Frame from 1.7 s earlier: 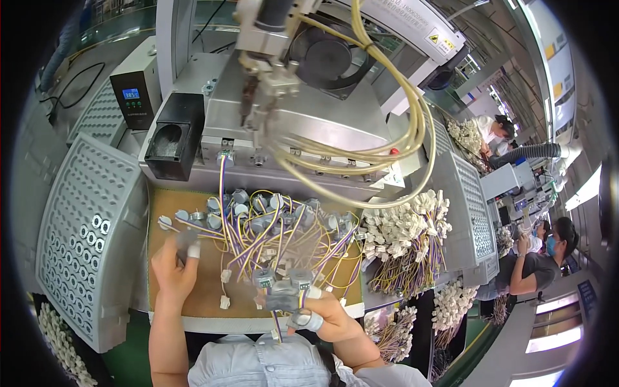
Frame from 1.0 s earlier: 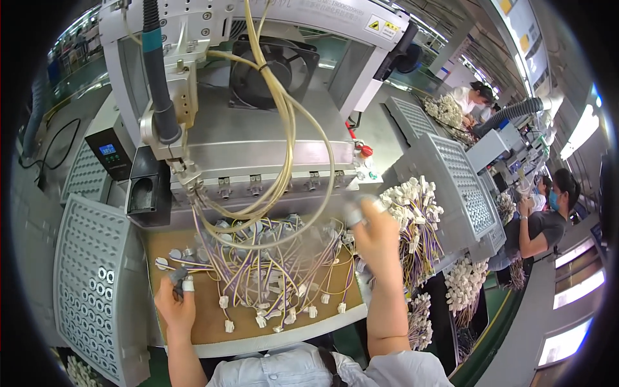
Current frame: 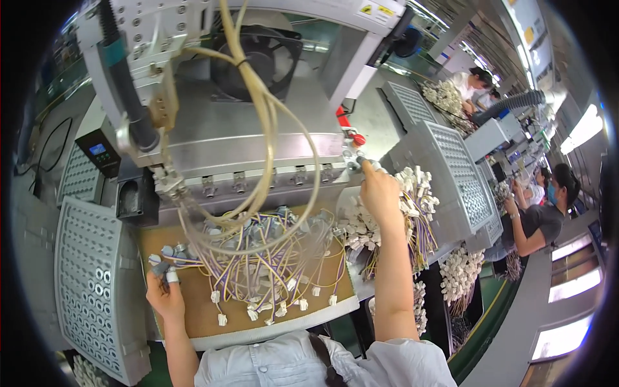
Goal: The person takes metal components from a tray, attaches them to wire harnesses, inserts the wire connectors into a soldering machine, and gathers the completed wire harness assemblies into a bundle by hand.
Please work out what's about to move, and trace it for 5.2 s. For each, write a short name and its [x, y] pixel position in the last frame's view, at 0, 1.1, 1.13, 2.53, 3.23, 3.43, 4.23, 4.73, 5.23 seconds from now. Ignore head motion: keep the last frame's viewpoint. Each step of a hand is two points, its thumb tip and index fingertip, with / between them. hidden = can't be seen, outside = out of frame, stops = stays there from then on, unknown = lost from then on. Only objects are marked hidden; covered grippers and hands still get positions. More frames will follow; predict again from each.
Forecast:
bundle of purple and yellow wire harnesses with white plugs and grey caps: [256, 259] [256, 259] [256, 259] [256, 259] [261, 261] [258, 250] [257, 271] [246, 273] [256, 273]
single purple and yellow wire harness: [189, 232] hidden hidden [206, 233] hidden hidden hidden hidden hidden
left hand: [168, 271]/[163, 263] [194, 280]/[186, 274] [193, 278]/[183, 271] [206, 235]/[187, 227] [227, 276]/[224, 261] [256, 264]/[254, 256] [223, 299]/[214, 295] [189, 286]/[188, 256] [222, 280]/[234, 254]
right hand: [368, 180]/[368, 167] [380, 180]/[383, 168] [379, 180]/[383, 168] [375, 183]/[379, 164] [313, 267]/[319, 258] [292, 270]/[291, 257] [348, 266]/[350, 247] [273, 261]/[257, 244] [302, 258]/[300, 242]

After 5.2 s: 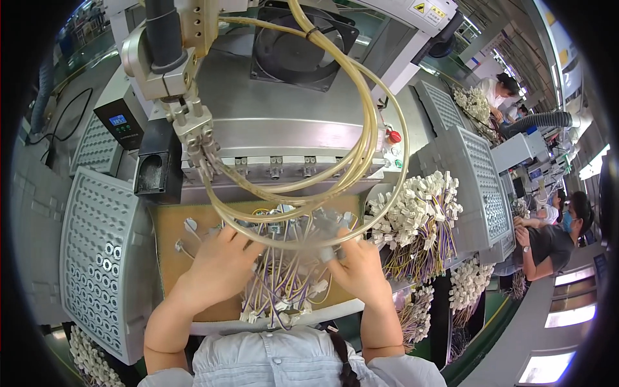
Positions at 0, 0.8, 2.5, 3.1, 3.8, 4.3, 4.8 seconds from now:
bundle of purple and yellow wire harnesses with white plugs and grey caps: [280, 263] [287, 268] [191, 269] [190, 273] [193, 264] [173, 276] [171, 272]
left hand: [243, 267]/[260, 241] [295, 282]/[304, 283] [185, 257]/[186, 241] [165, 257]/[191, 241] [151, 248]/[170, 217] [172, 267]/[179, 243] [161, 281]/[165, 255]
right hand: [330, 252]/[330, 235] [320, 307]/[312, 292] [237, 268]/[223, 253] [227, 265]/[218, 226] [255, 276]/[261, 254] [193, 284]/[185, 253] [232, 257]/[230, 233]

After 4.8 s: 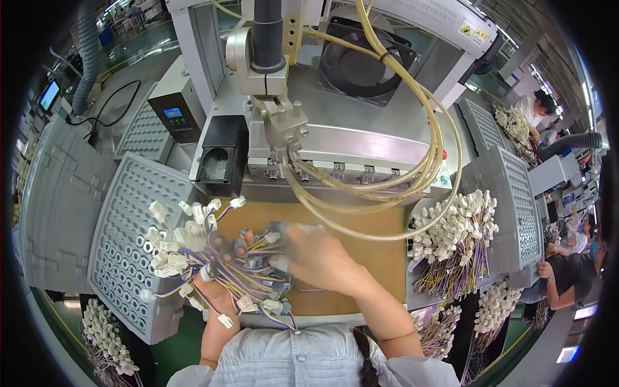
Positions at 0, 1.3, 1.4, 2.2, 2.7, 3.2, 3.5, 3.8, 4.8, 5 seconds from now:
bundle of purple and yellow wire harnesses with white plugs and grey caps: [221, 261] [210, 269] [212, 261] [218, 260] [216, 262] [213, 273] [210, 269] [204, 266] [205, 260] [213, 273]
left hand: [210, 268]/[217, 244] [202, 254]/[213, 230] [194, 255]/[213, 228] [188, 257]/[211, 214] [191, 258]/[214, 213] [224, 268]/[225, 240] [201, 260]/[207, 247] [187, 266]/[195, 252] [206, 254]/[210, 230] [211, 255]/[215, 231]
right hand: [283, 254]/[283, 230] [212, 262]/[206, 232] [241, 253]/[233, 223] [270, 255]/[272, 235] [261, 276]/[254, 253] [259, 262]/[238, 236] [294, 264]/[289, 250] [330, 239]/[320, 219] [292, 270]/[296, 239] [248, 272]/[240, 249]

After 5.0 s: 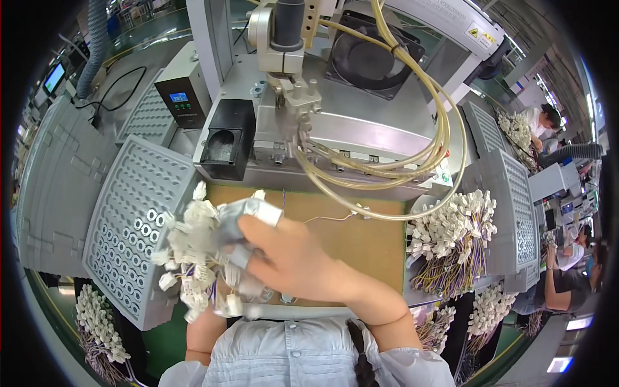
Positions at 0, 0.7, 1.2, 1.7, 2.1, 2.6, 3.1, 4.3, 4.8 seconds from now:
bundle of purple and yellow wire harnesses with white plugs and grey caps: [211, 256] [219, 245] [226, 246] [211, 253] [215, 255] [203, 245] [204, 244] [218, 253] [239, 253]
left hand: [210, 239]/[214, 215] [201, 237]/[213, 218] [222, 244]/[221, 239] [207, 255]/[213, 242] [210, 229]/[220, 215] [186, 220]/[191, 209] [186, 231]/[196, 225] [198, 251]/[211, 238] [235, 240]/[248, 228]
right hand: [248, 254]/[241, 230] [325, 256]/[316, 245] [312, 253]/[308, 237] [354, 271]/[346, 253] [264, 262]/[250, 234] [268, 285]/[277, 265] [377, 236]/[364, 226] [412, 238]/[405, 236] [293, 290]/[285, 278]

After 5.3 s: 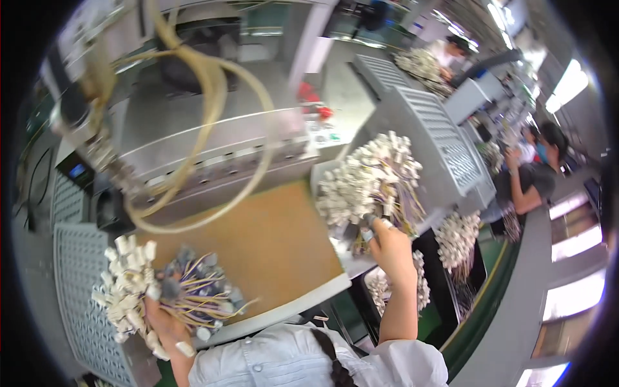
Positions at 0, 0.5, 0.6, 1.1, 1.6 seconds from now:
bundle of purple and yellow wire harnesses with white plugs and grey caps: [166, 292] [183, 285] [182, 289] [181, 287] [169, 285]
left hand: [151, 285]/[151, 273] [158, 277]/[162, 263] [159, 280]/[161, 264] [191, 275]/[181, 257] [169, 277]/[171, 261]
right hand: [369, 239]/[372, 230] [336, 244]/[338, 230] [342, 242]/[349, 228] [224, 258]/[217, 241] [237, 254]/[214, 234]

